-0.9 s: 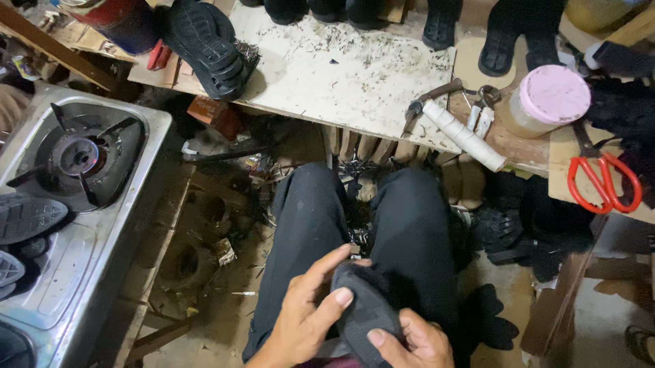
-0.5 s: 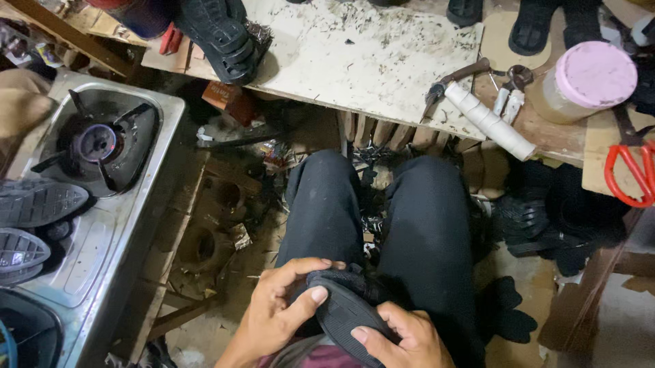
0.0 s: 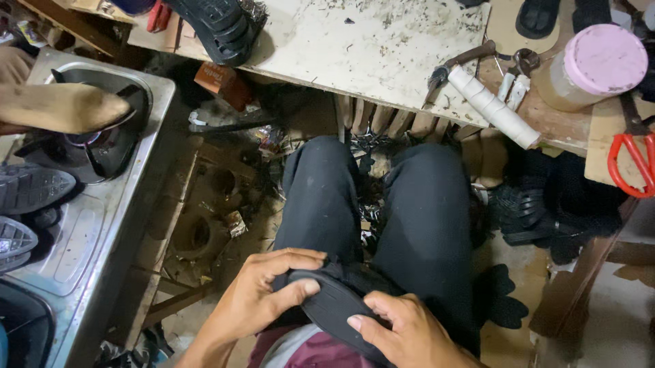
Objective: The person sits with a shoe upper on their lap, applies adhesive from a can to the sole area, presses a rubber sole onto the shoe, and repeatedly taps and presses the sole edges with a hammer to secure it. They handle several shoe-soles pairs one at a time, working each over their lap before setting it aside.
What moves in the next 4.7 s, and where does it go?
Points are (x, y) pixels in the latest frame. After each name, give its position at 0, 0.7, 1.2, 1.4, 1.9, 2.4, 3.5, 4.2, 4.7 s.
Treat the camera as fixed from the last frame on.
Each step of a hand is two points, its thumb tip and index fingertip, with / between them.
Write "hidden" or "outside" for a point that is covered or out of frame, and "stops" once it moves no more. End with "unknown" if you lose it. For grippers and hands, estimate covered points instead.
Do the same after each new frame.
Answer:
black shoe with rubber sole on a wooden last: (340, 307) (345, 306) (350, 309) (384, 252) (385, 244) (389, 234) (394, 236) (384, 278) (369, 270)
left hand: (311, 288)/(316, 269) (323, 293)/(331, 265) (318, 292)/(323, 276) (338, 273)/(335, 246) (368, 232)/(361, 201) (383, 203)/(370, 185) (388, 210)/(392, 174) (391, 246)/(388, 217) (369, 268)/(369, 226)
right hand: (354, 321)/(369, 315) (362, 310)/(369, 309) (384, 324)/(376, 300) (429, 267)/(434, 225) (399, 233)/(405, 213) (402, 233)/(411, 216) (407, 232)/(412, 218) (398, 269)/(410, 248) (385, 282)/(393, 263)

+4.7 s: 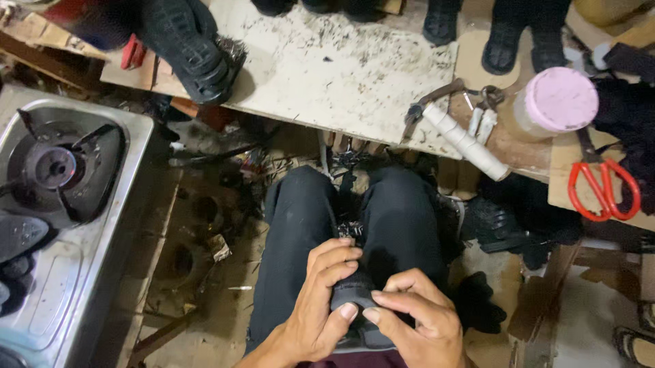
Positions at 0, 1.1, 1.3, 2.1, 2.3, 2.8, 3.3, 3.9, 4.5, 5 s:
black shoe with rubber sole on a wooden last: (355, 305) (306, 324) (308, 322) (318, 332) (322, 330) (352, 336) (360, 334) (364, 342) (367, 357) (356, 354)
left hand: (355, 305)/(353, 265) (301, 352)/(290, 320) (304, 344)/(291, 323) (306, 351)/(296, 330) (309, 354)/(297, 334) outside/(348, 314) (363, 358)/(364, 305) (359, 364)/(365, 323) outside/(369, 333) outside/(366, 338)
right hand: (370, 312)/(377, 295) (323, 345)/(324, 337) (323, 336)/(327, 335) (345, 351)/(356, 339) (343, 343)/(357, 334) (372, 353)/(375, 313) (371, 351)/(384, 350) (373, 358)/(381, 326) outside/(393, 350) outside/(381, 349)

